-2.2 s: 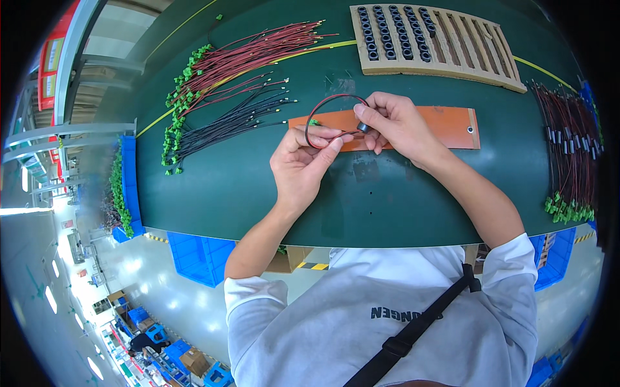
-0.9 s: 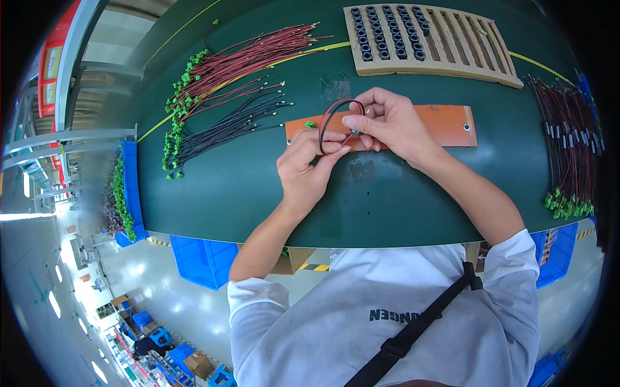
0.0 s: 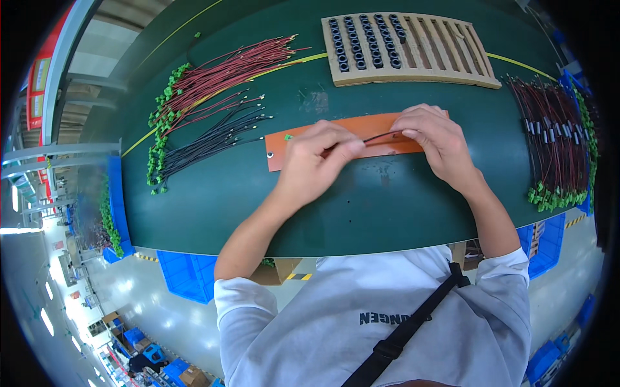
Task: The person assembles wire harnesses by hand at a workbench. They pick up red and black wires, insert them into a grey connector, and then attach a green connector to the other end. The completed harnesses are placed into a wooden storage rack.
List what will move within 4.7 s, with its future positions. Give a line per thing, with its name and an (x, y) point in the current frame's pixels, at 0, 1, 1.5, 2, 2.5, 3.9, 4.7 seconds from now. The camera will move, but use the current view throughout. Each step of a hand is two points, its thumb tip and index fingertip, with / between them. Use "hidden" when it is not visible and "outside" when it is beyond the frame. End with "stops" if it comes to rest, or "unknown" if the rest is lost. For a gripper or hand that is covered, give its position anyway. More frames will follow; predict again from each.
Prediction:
red and black wire harness with grey sleeve and green connectors: (366, 141) (381, 138) (382, 141) (378, 134) (382, 138) (350, 140) (352, 142)
left hand: (355, 145)/(353, 135) (372, 143)/(375, 142) (375, 147)/(376, 147) (370, 141)/(372, 141) (372, 143)/(375, 146) (341, 159)/(342, 144) (347, 148)/(345, 140)
right hand: (404, 132)/(399, 127) (405, 127)/(403, 128) (409, 129)/(412, 128) (418, 126)/(411, 121) (396, 131)/(391, 141) (402, 129)/(410, 133) (406, 132)/(414, 136)

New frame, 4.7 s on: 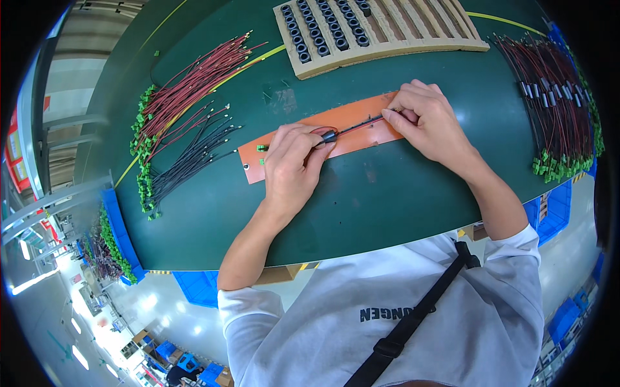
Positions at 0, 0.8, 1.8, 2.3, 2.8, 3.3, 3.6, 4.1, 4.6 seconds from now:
red and black wire harness with grey sleeve and green connectors: (330, 136) (356, 129) (399, 112) (400, 105) (371, 125) (364, 125) (356, 119) (354, 134) (351, 134)
left hand: (327, 144)/(321, 137) (355, 131)/(346, 116) (397, 117)/(396, 117) (400, 112)/(396, 113) (401, 110)/(398, 116) (384, 106)/(382, 101) (356, 128)/(360, 113) (356, 144)/(360, 130) (356, 149)/(360, 124)
right hand: (389, 116)/(399, 119) (405, 110)/(413, 111) (414, 108)/(425, 112) (408, 99)/(426, 104) (412, 97)/(425, 107) (413, 91)/(431, 102) (414, 101)/(435, 99) (408, 86)/(422, 95) (401, 84)/(409, 91)

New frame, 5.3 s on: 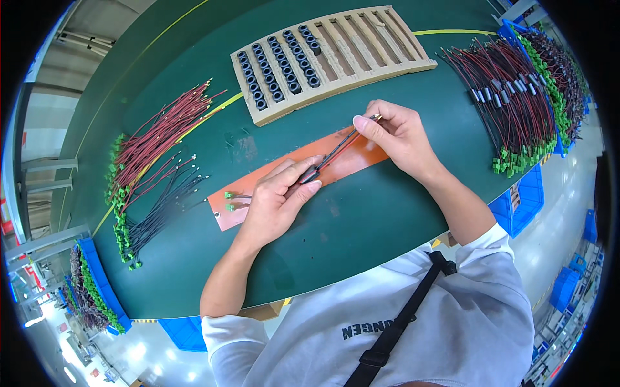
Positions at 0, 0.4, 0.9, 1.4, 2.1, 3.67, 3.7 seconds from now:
red and black wire harness with grey sleeve and green connectors: (310, 174) (307, 171) (314, 175) (314, 177) (310, 176) (311, 198) (316, 200)
left hand: (315, 185)/(317, 157) (313, 181)/(317, 155) (318, 186)/(320, 159) (318, 188)/(321, 162) (316, 184)/(317, 158) (304, 203)/(303, 172) (308, 206)/(309, 175)
right hand: (356, 123)/(361, 132) (362, 118)/(373, 135) (362, 114)/(364, 130) (371, 105)/(360, 125) (365, 114)/(352, 127) (320, 218)/(299, 192) (324, 218)/(309, 198)

